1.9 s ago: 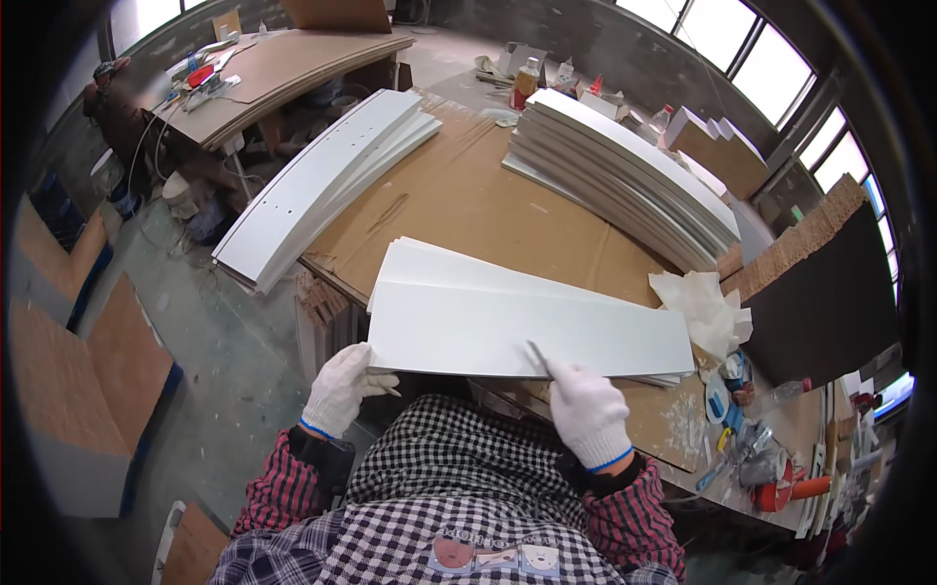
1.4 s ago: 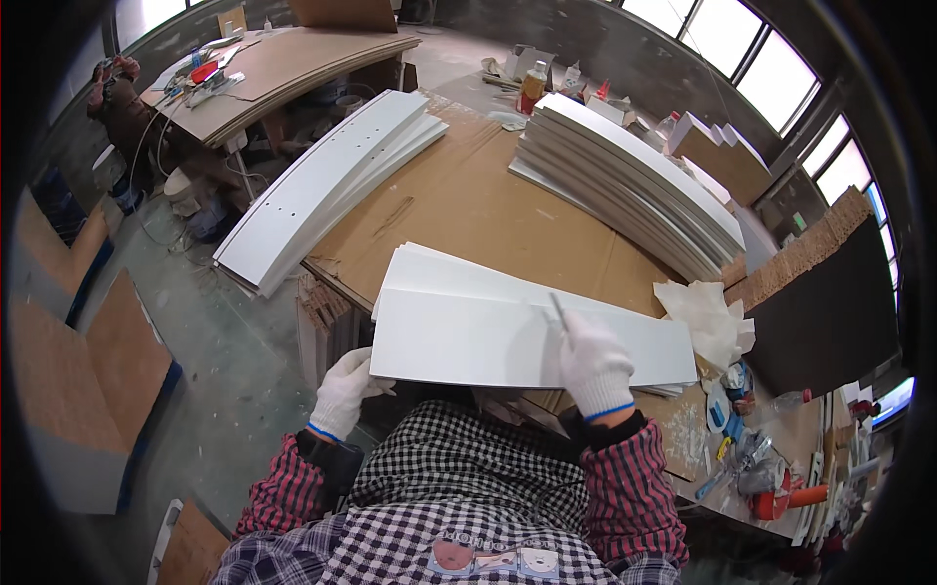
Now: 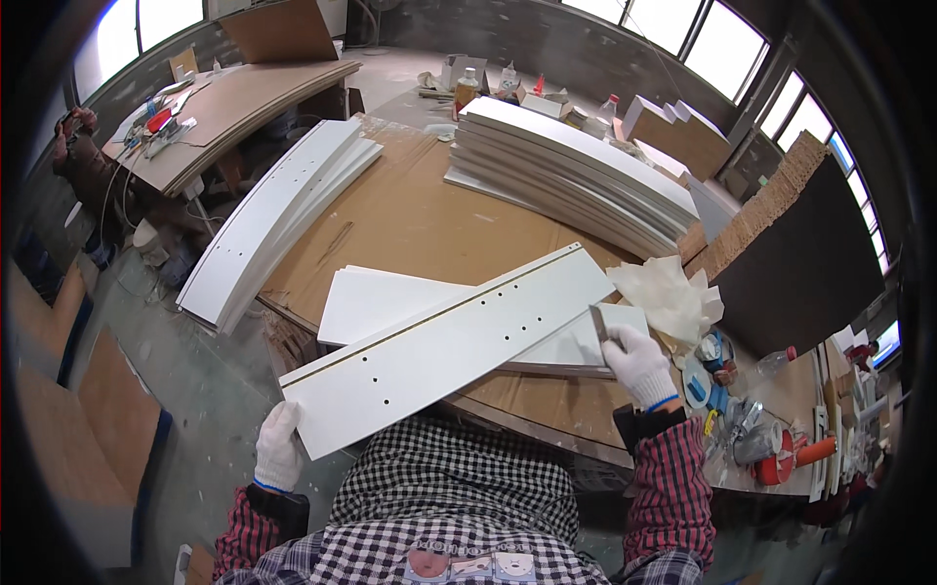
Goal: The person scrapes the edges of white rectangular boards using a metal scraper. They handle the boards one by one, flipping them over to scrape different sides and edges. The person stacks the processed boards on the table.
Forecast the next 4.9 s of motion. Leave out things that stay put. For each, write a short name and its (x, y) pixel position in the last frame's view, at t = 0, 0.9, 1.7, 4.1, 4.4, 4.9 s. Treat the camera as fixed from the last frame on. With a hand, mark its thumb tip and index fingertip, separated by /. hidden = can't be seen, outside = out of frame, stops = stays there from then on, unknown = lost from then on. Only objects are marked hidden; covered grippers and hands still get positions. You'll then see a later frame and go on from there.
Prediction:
white grooved board with drilled holes: (454, 345) (453, 349) (439, 352) (474, 332) (480, 354) (477, 268)
flat metal scraper blade: (599, 325) (500, 302) hidden (637, 405) (614, 416) (643, 415)
left hand: (289, 402)/(307, 399) (301, 412)/(321, 403) (269, 401)/(333, 398) (310, 358)/(311, 341) (369, 432)/(373, 425) (403, 412)/(410, 390)
right hand: (605, 344)/(604, 336) (508, 313)/(510, 309) (363, 442)/(344, 431) (649, 414)/(651, 404) (623, 411)/(622, 401) (543, 475)/(537, 438)

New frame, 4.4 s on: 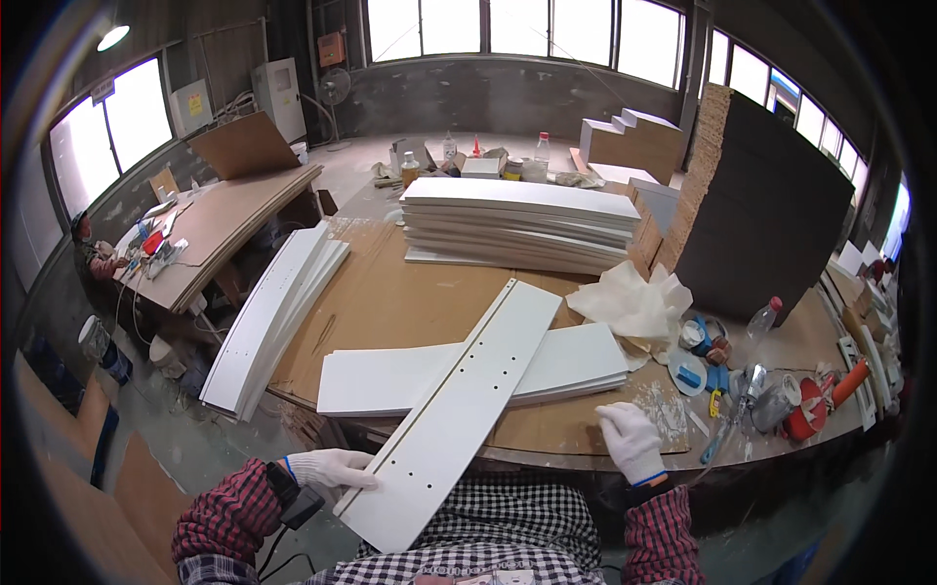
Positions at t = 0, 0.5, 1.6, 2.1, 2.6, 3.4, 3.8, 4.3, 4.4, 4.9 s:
white grooved board with drilled holes: (461, 402) (428, 328) (454, 380) (468, 377) (462, 379) stops
flat metal scraper blade: (605, 427) (633, 418) stops
small putty-stained scraper: hidden (671, 402) (653, 399) (631, 429) (606, 435) (609, 440) (599, 432) stops
left hand: (375, 484)/(382, 480) (391, 456)/(398, 440) (483, 395)/(493, 407) (506, 430)/(518, 397) (497, 402)/(521, 385) stops
right hand: (607, 419)/(604, 411) (532, 493)/(526, 463) (658, 416)/(662, 417) (635, 444)/(629, 436) (605, 455)/(605, 435) (607, 463)/(611, 438) (608, 460)/(603, 436) (621, 443)/(612, 422) (618, 443)/(610, 424) (616, 452)/(611, 425)

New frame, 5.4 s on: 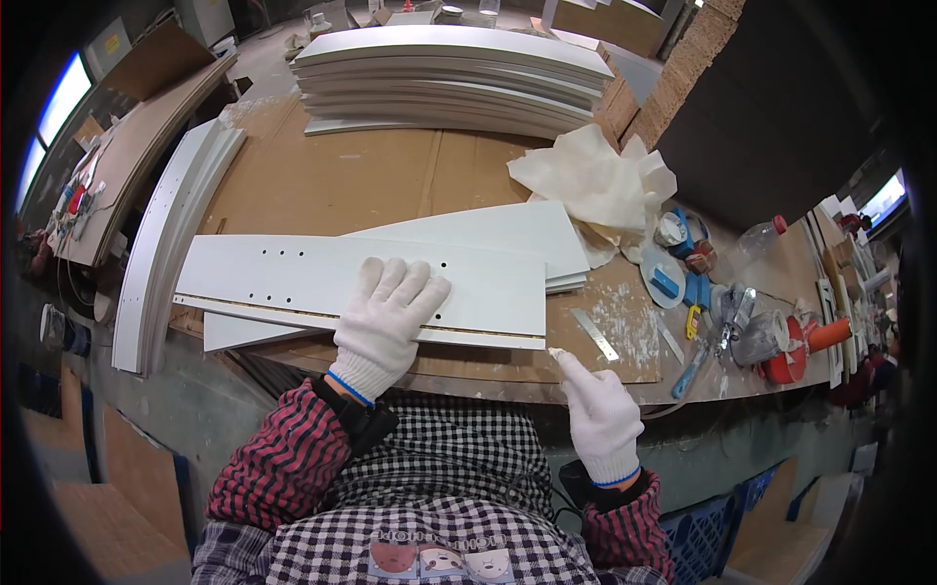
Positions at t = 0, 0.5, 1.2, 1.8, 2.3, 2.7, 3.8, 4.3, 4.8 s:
small putty-stained scraper: (556, 355) (533, 369) (548, 375) (528, 359) (525, 358) (522, 352) (536, 358) (490, 377) (624, 329)
right hand: (569, 388)/(566, 355) (554, 397)/(546, 367) (562, 397)/(551, 378) (555, 382)/(537, 351) (567, 375)/(541, 351) (565, 369)/(542, 350) (572, 367)/(553, 357) (517, 395)/(504, 375) (634, 344)/(635, 327)

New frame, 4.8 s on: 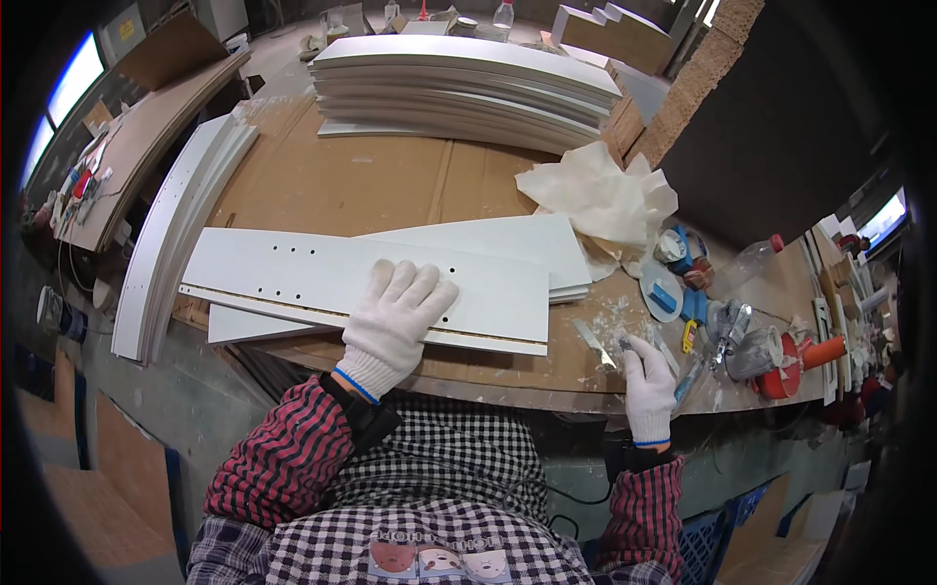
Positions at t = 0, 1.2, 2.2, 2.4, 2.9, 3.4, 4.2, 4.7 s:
white grooved board with drilled holes: (362, 287) (350, 274) (328, 310) (263, 287) (290, 421) (341, 457) (343, 461) (347, 462)
small putty-stained scraper: (622, 339) hidden hidden (628, 344) (628, 344) (616, 344) (465, 372) (467, 368)
left hand: (421, 312)/(443, 293) (413, 358)/(432, 340) (307, 338)/(326, 321) (229, 321)/(241, 288) (240, 397)/(244, 382) (343, 428)/(331, 422) (348, 435)/(334, 431) (348, 433)/(334, 431)
right hand: (631, 355)/(632, 339) (570, 318)/(550, 325) (522, 434)/(521, 441) (520, 426)/(511, 422) (625, 339)/(633, 328) (624, 339)/(631, 335) (511, 386)/(502, 354) (515, 382)/(503, 357)

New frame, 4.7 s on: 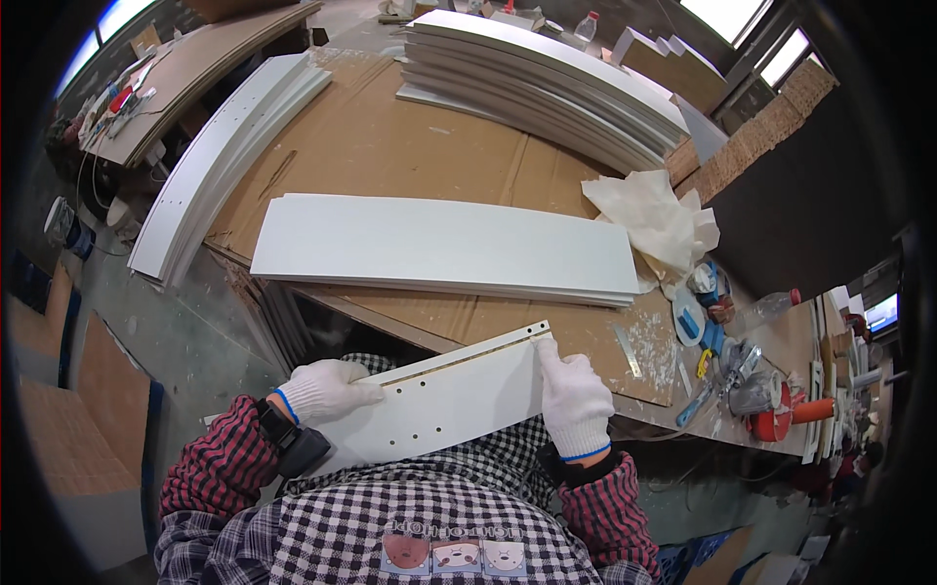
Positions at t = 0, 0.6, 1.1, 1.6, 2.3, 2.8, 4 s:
white grooved board with drilled holes: (369, 426) (369, 425) (369, 425) (369, 424) (363, 424) (367, 419) (280, 284)
small putty-stained scraper: (543, 344) (544, 345) (551, 344) (530, 355) (516, 363) (638, 338) hidden
left hand: (379, 396)/(359, 392) (380, 396)/(362, 393) (380, 396)/(363, 390) (381, 396)/(363, 389) (383, 393)/(366, 389) (381, 392)/(366, 385) (209, 356)/(213, 361)
right hand: (555, 371)/(548, 346) (556, 371)/(551, 345) (563, 368)/(559, 342) (543, 374)/(541, 359) (521, 377)/(531, 357) (635, 356)/(653, 342) (591, 331)/(591, 307)

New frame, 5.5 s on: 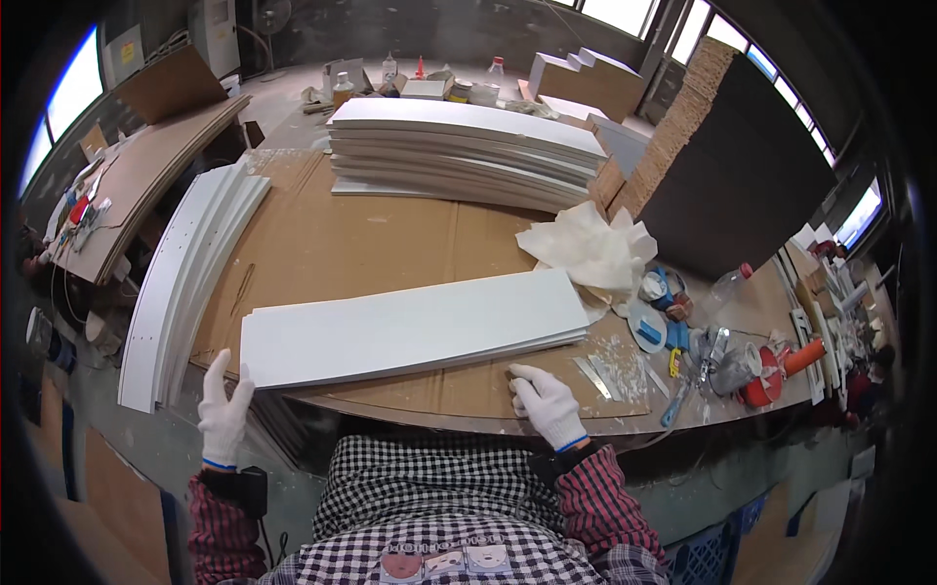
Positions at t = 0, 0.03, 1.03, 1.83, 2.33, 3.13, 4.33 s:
small putty-stained scraper: (613, 371) (613, 371) (614, 365) (521, 455) (526, 448) (569, 487) (558, 489)
narrow metal blade: (657, 380) (657, 380) (657, 380) (642, 375) (647, 386) (581, 475) (585, 481)
left hand: (235, 378)/(216, 346) (245, 381)/(223, 351) (332, 411)/(319, 376) (512, 482)/(517, 486) (510, 469)/(512, 474) (548, 496)/(540, 508) (536, 487)/(529, 493)
right hand: (522, 382)/(515, 372) (522, 385)/(516, 375) (613, 380)/(608, 381) (652, 382)/(654, 379) (646, 398)/(647, 391) (573, 488)/(565, 490) (577, 492)/(568, 499)

